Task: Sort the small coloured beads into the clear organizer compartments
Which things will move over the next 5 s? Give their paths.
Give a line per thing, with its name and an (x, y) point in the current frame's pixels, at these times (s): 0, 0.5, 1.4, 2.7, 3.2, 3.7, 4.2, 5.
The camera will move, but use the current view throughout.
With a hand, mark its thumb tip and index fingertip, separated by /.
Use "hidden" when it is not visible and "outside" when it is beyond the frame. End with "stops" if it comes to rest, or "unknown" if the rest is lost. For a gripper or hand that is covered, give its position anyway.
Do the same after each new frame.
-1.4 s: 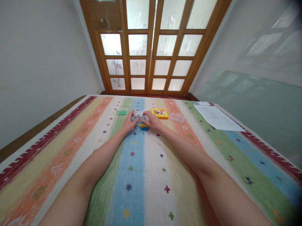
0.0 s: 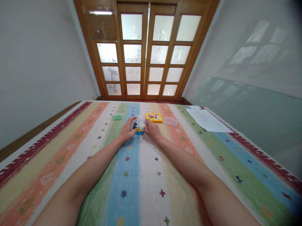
clear plastic box (brown beads): (137, 124) (139, 123) (135, 122) (127, 120) (129, 120) (131, 119) stops
left hand: (134, 130)/(137, 118) (135, 130)/(140, 119) (134, 121)/(130, 113) (125, 121)/(122, 117) (127, 123)/(129, 122) (131, 127)/(132, 122) (126, 127)/(130, 124) (119, 121)/(121, 118)
right hand: (146, 125)/(145, 122) (148, 124)/(145, 121) (141, 128)/(139, 121) stops

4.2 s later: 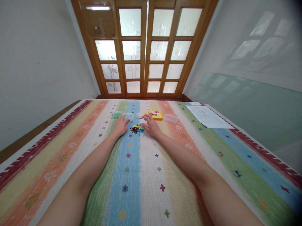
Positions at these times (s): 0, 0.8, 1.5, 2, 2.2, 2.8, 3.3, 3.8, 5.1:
clear plastic box (green beads): (116, 116) (117, 116) (118, 118) (128, 116) (135, 119) (136, 119) (137, 120) (141, 121) (135, 120)
left hand: (126, 125)/(130, 122) (119, 119)/(121, 116) (119, 121)/(116, 115) (130, 121)/(127, 112) (136, 124)/(133, 114) (140, 123)/(135, 115) (136, 126)/(135, 113) (137, 129)/(143, 120) (139, 124)/(136, 118)
right hand: (143, 124)/(141, 117) (143, 125)/(141, 118) (142, 125)/(141, 119) (142, 125)/(140, 119) (141, 125)/(139, 119) (142, 125)/(140, 122) (145, 123)/(144, 121) (149, 123)/(146, 122) (141, 126)/(136, 121)

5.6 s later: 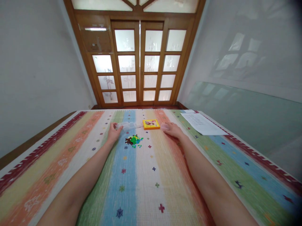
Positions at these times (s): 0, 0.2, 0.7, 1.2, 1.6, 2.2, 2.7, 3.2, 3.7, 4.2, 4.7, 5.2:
clear plastic box (brown beads): (131, 125) (131, 125) (129, 126) (110, 127) (89, 130) (87, 129) (85, 130) stops
clear plastic box (green beads): (122, 126) (126, 125) (129, 125) (109, 127) (88, 129) (87, 128) (84, 128) stops
empty clear plastic box: (166, 127) (166, 124) (150, 122) (131, 123) (110, 126) stops
yellow cardboard box: (151, 124) (151, 124) (148, 125) (129, 126) (110, 129) stops
pile of small coloured beads: (134, 141) (134, 141) (134, 141) (134, 141) (134, 141) (134, 141) (135, 141) (142, 139) (130, 141) (118, 142) (106, 144) (108, 143)
left hand: (122, 126)/(118, 125) (125, 127)/(121, 124) (127, 130)/(125, 122) (106, 131)/(106, 123) (85, 135)/(84, 127) (86, 136)/(84, 127) (137, 152)/(134, 134) (146, 139)/(144, 136) (136, 137)/(137, 137) (116, 140)/(115, 142) (109, 147)/(108, 138) (115, 146)/(112, 136)
right hand: (165, 130)/(166, 123) (166, 126)/(169, 121) (152, 125)/(152, 120) (134, 127)/(133, 120) (113, 132)/(111, 124) (124, 134)/(121, 126) (152, 131)/(149, 130) (150, 131)/(148, 130) (150, 132)/(147, 132) (144, 138)/(142, 135) (118, 144)/(117, 137) (121, 132)/(119, 131)

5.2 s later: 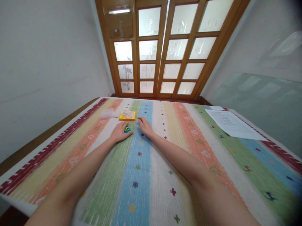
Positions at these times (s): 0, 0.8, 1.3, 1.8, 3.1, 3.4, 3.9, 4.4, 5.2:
pile of small coloured beads: (127, 129) (116, 129) (109, 129) (116, 127) (115, 127) (118, 125) (118, 124) (118, 124) (115, 126)
left hand: (132, 132)/(130, 123) (121, 125)/(121, 126) (130, 128)/(133, 127) (121, 128)/(121, 124) (115, 122)/(114, 122) (121, 125)/(118, 121) (120, 122)/(119, 122) (121, 124)/(121, 122) (150, 135)/(151, 127)
right hand: (139, 121)/(136, 119) (156, 128)/(153, 127) (156, 128)/(153, 128) (155, 128)/(152, 129) (155, 129)/(152, 130) (154, 129)/(152, 129) (154, 129)/(152, 130) (155, 129)/(152, 130) (158, 128)/(156, 129)

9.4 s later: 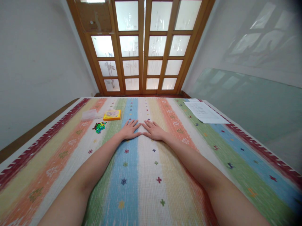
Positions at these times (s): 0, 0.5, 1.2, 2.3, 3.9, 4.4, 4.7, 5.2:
clear plastic box (brown beads): (90, 115) (90, 115) (90, 115) (90, 115) hidden (120, 111) (129, 111) (132, 112)
clear plastic box (green beads): (89, 114) (89, 114) (89, 114) (89, 114) hidden (120, 110) (128, 110) (131, 111)
empty clear plastic box: (112, 113) (112, 113) (112, 113) (112, 113) hidden (140, 111) (147, 112) (149, 111)
yellow cardboard box: (112, 116) (112, 116) (112, 116) (112, 116) hidden (139, 114) (147, 114) (148, 114)
right hand: (143, 133)/(142, 124) (143, 133)/(142, 124) (143, 134)/(142, 124) (143, 134)/(142, 124) (130, 124)/(130, 116) (142, 118)/(143, 113) (152, 118)/(151, 113) (149, 112)/(152, 107)

